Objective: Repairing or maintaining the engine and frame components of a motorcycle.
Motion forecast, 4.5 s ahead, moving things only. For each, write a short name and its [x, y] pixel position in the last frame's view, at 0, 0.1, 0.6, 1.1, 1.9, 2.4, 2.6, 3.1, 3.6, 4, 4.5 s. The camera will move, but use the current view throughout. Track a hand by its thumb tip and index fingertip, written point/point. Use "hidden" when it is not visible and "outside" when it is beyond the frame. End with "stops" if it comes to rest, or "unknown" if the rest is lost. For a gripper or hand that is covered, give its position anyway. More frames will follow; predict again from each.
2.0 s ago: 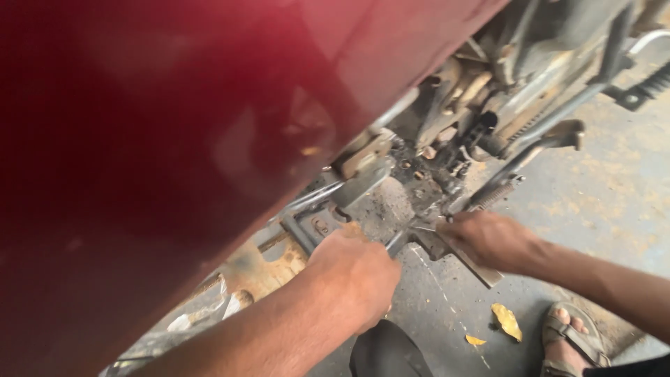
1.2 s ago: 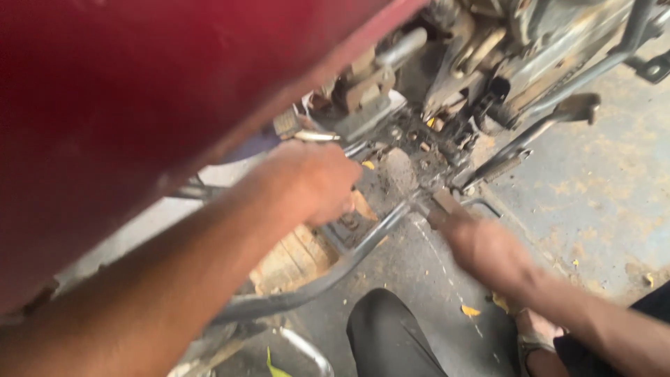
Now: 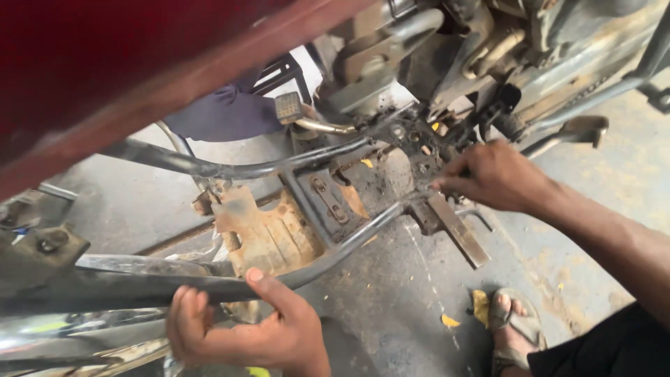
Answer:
green-handled screwdriver: [433, 186] [442, 192] [441, 175] [443, 225] [439, 213] hidden hidden hidden hidden [443, 186] [489, 183]
left hand: [247, 272]/[212, 287] [234, 269]/[182, 295] [257, 259]/[239, 264] [260, 258]/[247, 260] [246, 251]/[249, 266] [250, 258]/[228, 259] [251, 257]/[237, 259] [247, 258]/[222, 261] [250, 253]/[250, 262] stops
right hand: [442, 187]/[447, 181] [443, 197]/[447, 188] [445, 179]/[452, 178] [437, 231]/[438, 218] [443, 217]/[455, 216] [433, 189]/[442, 177] [422, 189]/[441, 188] [419, 193]/[440, 194] [400, 144]/[419, 154] [446, 191]/[454, 191] [492, 192]/[487, 178]

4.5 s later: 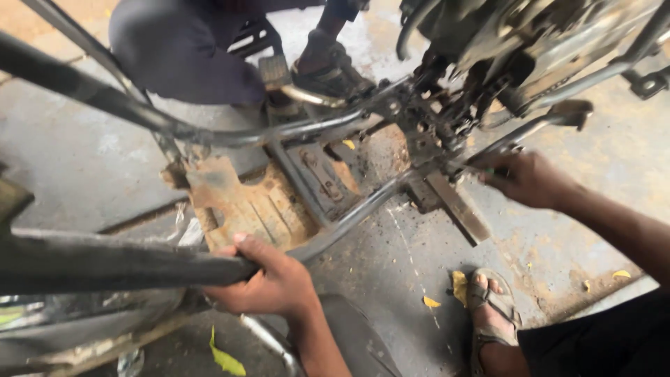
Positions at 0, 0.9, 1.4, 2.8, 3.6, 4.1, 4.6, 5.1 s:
green-handled screwdriver: [476, 171] [510, 155] [515, 154] [467, 144] [469, 146] [454, 152] [463, 150] [463, 141]
right hand: [480, 179]/[473, 166] [519, 154]/[531, 170] [512, 158]/[505, 154] [474, 151]/[476, 159] [466, 153]/[463, 146] [469, 162]/[455, 160] [462, 159]/[461, 154] [467, 145]/[472, 140]

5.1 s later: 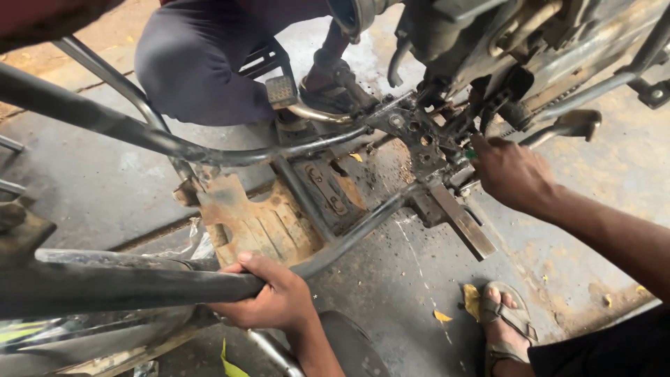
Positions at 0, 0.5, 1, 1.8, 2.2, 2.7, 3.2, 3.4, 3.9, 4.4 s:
green-handled screwdriver: [469, 153] [470, 143] [461, 129] [467, 141] [465, 139] [464, 138] [466, 139] [467, 145] stops
left hand: [242, 256]/[239, 271] [245, 259]/[240, 270] [247, 261]/[230, 269] [246, 258]/[219, 266] [245, 254]/[233, 268] stops
right hand: [473, 158]/[479, 152] [483, 144]/[477, 148] [475, 131]/[463, 129] [479, 138]/[474, 139] [477, 136]/[474, 140] [478, 132]/[466, 135] [477, 135]/[468, 136] [479, 141]/[468, 139] [469, 142]/[464, 136] [476, 146]/[464, 137]

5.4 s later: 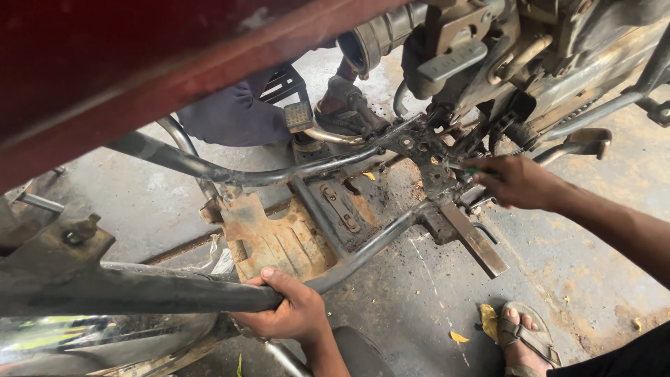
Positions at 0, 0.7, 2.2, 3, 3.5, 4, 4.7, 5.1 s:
green-handled screwdriver: [468, 170] [466, 154] [413, 155] [417, 140] [411, 156] [417, 173] [436, 160] [419, 213]
right hand: [473, 178]/[462, 161] [467, 156]/[470, 144] [427, 161]/[412, 146] [433, 146]/[420, 135] [415, 163]/[405, 150] [418, 181]/[404, 169] [437, 163]/[439, 165] [416, 208]/[426, 215]

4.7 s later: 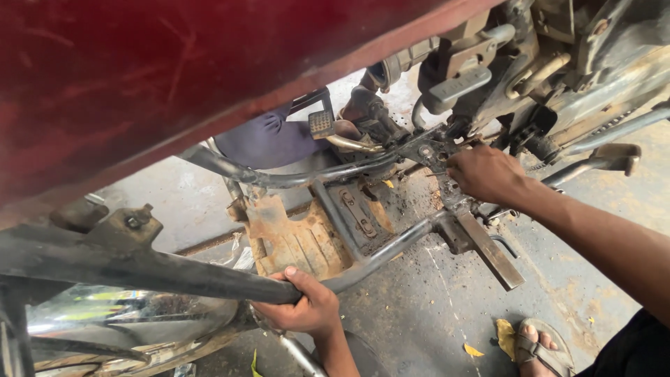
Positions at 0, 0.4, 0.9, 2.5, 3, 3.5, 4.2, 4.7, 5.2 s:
green-handled screwdriver: [450, 168] [430, 219] [460, 203] [536, 262] [515, 216] hidden hidden hidden hidden
right hand: [451, 171]/[454, 173] [428, 213]/[438, 221] [467, 203]/[470, 202] [550, 270]/[544, 265] [530, 228]/[510, 212] [482, 250]/[466, 231] [504, 256]/[479, 241] unknown

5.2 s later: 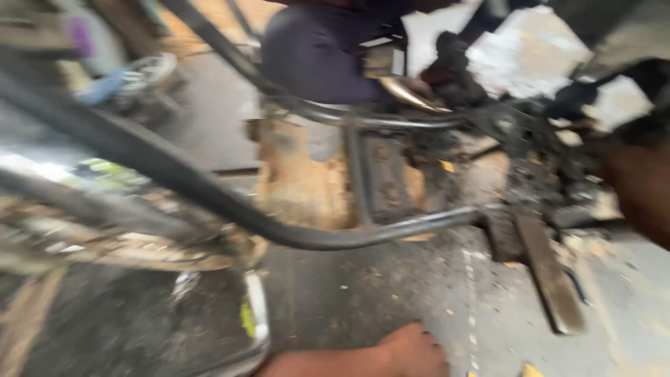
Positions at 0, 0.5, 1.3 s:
green-handled screwdriver: hidden [537, 182] [539, 144]
left hand: outside/[425, 375] [452, 329]/[445, 321] [432, 265]/[408, 263]
right hand: [604, 171]/[587, 164] [559, 203]/[548, 184] [574, 178]/[543, 139]

